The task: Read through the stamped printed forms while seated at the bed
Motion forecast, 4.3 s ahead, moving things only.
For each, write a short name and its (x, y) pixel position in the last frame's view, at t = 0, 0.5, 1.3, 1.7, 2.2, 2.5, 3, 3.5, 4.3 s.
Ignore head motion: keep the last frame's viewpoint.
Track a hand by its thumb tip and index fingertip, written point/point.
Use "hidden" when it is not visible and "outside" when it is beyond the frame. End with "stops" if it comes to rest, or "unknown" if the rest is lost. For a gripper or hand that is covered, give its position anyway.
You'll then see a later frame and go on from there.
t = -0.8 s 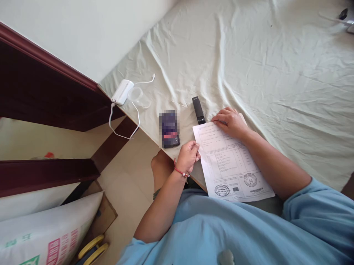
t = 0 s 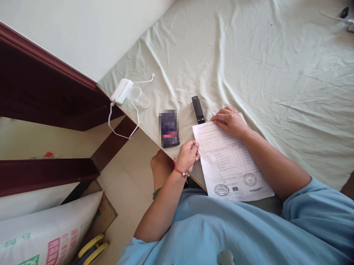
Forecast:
stack of stamped printed forms: (230, 159) (230, 159) (228, 156) (220, 148) (212, 142) (214, 146) (218, 141) (223, 141) (224, 146)
left hand: (201, 143)/(200, 147) (200, 143)/(200, 147) (199, 144)/(196, 149) (191, 141)/(188, 148) (190, 153)/(197, 147) (187, 153)/(195, 150) (188, 149)/(192, 155) (197, 149)/(192, 162) (203, 148)/(198, 157)
right hand: (214, 120)/(210, 124) (214, 121)/(210, 123) (245, 95)/(240, 96) (244, 131)/(239, 131) (236, 132)/(231, 131) (235, 135)/(237, 144) (240, 132)/(243, 141) (244, 131)/(246, 135) (244, 132)/(246, 135)

